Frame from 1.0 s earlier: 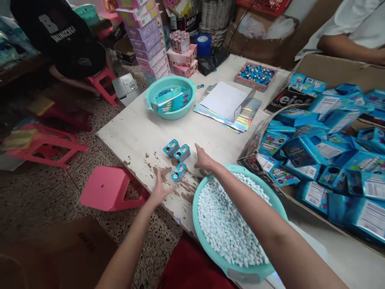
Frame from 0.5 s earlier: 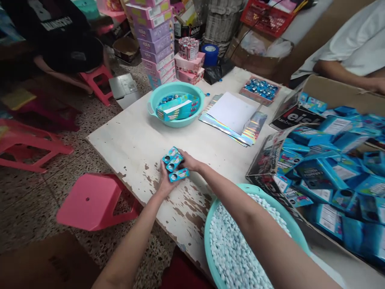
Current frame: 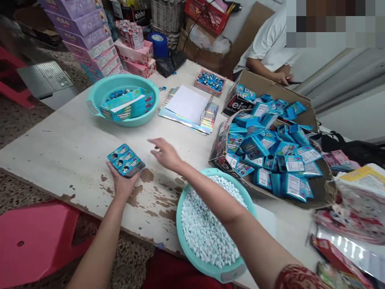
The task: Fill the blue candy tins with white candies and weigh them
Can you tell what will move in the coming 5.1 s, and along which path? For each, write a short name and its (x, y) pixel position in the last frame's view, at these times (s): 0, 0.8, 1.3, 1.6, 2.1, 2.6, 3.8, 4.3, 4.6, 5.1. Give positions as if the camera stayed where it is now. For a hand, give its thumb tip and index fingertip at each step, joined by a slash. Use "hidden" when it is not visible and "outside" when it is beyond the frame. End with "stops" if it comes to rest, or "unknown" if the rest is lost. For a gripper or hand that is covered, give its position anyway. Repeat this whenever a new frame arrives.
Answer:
blue candy tin: hidden (348, 250) (348, 277) outside outside outside (327, 274) (344, 278) (352, 277) (346, 275)
handful of white candies: hidden hidden (213, 198) (217, 209) (215, 211) (251, 229) (253, 226) hidden hidden hidden
right hand: (158, 151)/(152, 140) (293, 224)/(293, 213) (314, 255)/(308, 245) (324, 286)/(322, 281) (320, 275)/(319, 274) (259, 249)/(258, 233) (248, 237)/(251, 225) (251, 236)/(255, 223) (272, 246)/(277, 231) (269, 243)/(271, 231)

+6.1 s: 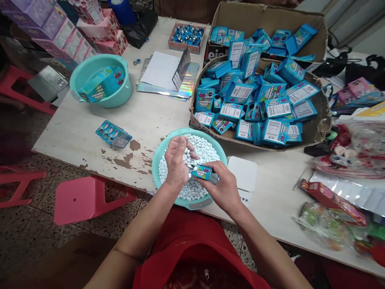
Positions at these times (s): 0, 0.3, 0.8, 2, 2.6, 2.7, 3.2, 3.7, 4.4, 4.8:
blue candy tin: (203, 173) (202, 170) (203, 172) (253, 169) stops
blue candy tin: (205, 118) (205, 118) (205, 118) (200, 113) (218, 135) (210, 143) (236, 197) (211, 205) (202, 173) (201, 173)
left hand: (184, 136)/(188, 141) (187, 137)/(192, 149) (186, 140)/(189, 154) (215, 125)/(215, 111) (211, 131)/(211, 123) (202, 137)/(204, 135) (202, 153)/(202, 151) (203, 157)/(198, 156) (189, 147)/(190, 152) (190, 144)/(191, 152)
right hand: (198, 175)/(201, 165) (200, 174)/(202, 165) (199, 177)/(203, 167) (248, 170)/(256, 166) (250, 166)/(258, 157) (244, 166)/(250, 156) (226, 207)/(231, 191) (206, 212)/(210, 200) (196, 175)/(200, 167) (194, 175)/(199, 167)

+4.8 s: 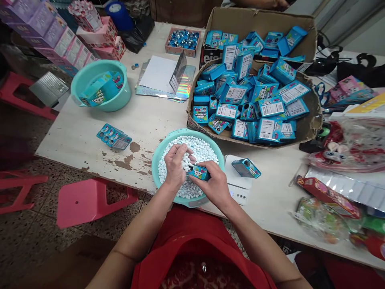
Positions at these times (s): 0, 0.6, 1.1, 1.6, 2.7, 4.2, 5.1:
blue candy tin: (198, 172) (198, 171) (195, 168) (212, 170) (200, 168) (203, 169) (288, 209)
left hand: (187, 145)/(187, 152) (188, 142)/(189, 148) (188, 142)/(189, 148) (197, 158)/(193, 156) (191, 142)/(188, 149) (173, 138)/(175, 145) (244, 160)/(247, 161)
right hand: (191, 174)/(196, 166) (190, 172)/(196, 165) (186, 172)/(192, 163) (205, 175)/(211, 164) (192, 172)/(196, 164) (197, 176)/(203, 165) (283, 209)/(285, 202)

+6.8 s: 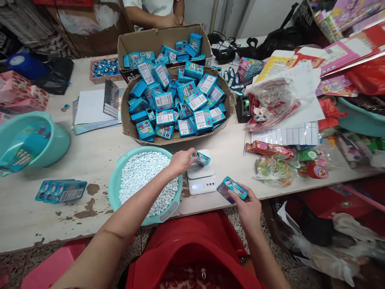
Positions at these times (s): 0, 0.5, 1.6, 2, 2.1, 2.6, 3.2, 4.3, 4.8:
blue candy tin: (202, 159) (180, 155) (179, 180) (132, 180) (101, 172) (98, 174) (94, 177) stops
blue candy tin: (232, 189) (206, 162) (196, 161) (196, 161) (196, 161) (196, 161) (192, 163) (156, 182) (191, 170)
left hand: (197, 158)/(196, 156) (175, 159)/(175, 159) (144, 177)/(150, 174) (121, 184)/(120, 172) (96, 176)/(86, 170) (97, 174)/(83, 172) (143, 168)/(144, 175) (108, 161)/(125, 176) (137, 159)/(137, 160)
right hand: (230, 189)/(235, 184) (205, 164)/(209, 158) (165, 191)/(172, 180) (155, 188)/(162, 167) (180, 172)/(189, 157) (214, 162)/(216, 158) (191, 168)/(197, 160) (154, 187)/(155, 177) (188, 173)/(192, 165)

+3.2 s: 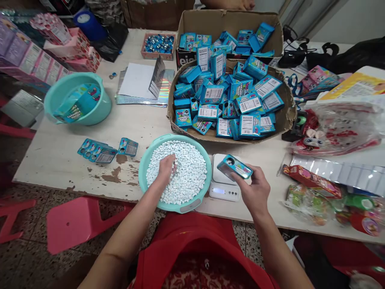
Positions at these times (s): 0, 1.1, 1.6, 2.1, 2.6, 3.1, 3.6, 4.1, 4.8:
blue candy tin: (235, 168) (196, 175) (231, 174) (234, 167) stops
blue candy tin: (209, 112) (209, 112) (209, 112) (209, 112) (209, 169) (209, 167) (205, 168) (206, 176) (179, 168)
left hand: (177, 155)/(176, 162) (171, 143)/(176, 160) (179, 146)/(177, 146) (205, 114)/(209, 103) (185, 162)/(185, 152) (179, 163)/(175, 160) (162, 153)/(168, 156) (164, 159)/(165, 162) unknown
right hand: (232, 173)/(240, 166) (193, 179)/(196, 170) (228, 177)/(234, 170) (242, 172)/(256, 163) (213, 168)/(217, 159) (204, 171)/(210, 162) (194, 174)/(202, 163) (202, 171)/(197, 171) (169, 189)/(179, 164)

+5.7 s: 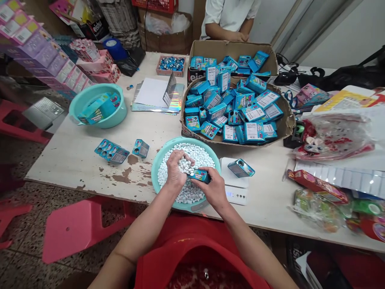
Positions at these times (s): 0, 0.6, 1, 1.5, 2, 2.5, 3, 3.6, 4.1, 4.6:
blue candy tin: (200, 175) (200, 174) (199, 172) (197, 171) (197, 171) (197, 170) (214, 174) (204, 175) (198, 172) (200, 171)
left hand: (185, 151)/(184, 156) (188, 148)/(188, 156) (186, 145)/(188, 155) (185, 144)/(188, 151) (185, 145)/(188, 149) (185, 146)/(191, 149) (194, 161)/(190, 159) (186, 151)/(184, 156) (182, 146)/(182, 151) (187, 140)/(186, 150)
right hand: (192, 179)/(198, 170) (193, 177)/(197, 169) (191, 175)/(196, 167) (190, 173)/(195, 166) (191, 172)/(196, 164) (193, 172)/(198, 164) (209, 176)/(216, 167) (198, 177)/(203, 169) (192, 174)/(197, 166) (192, 172)/(198, 164)

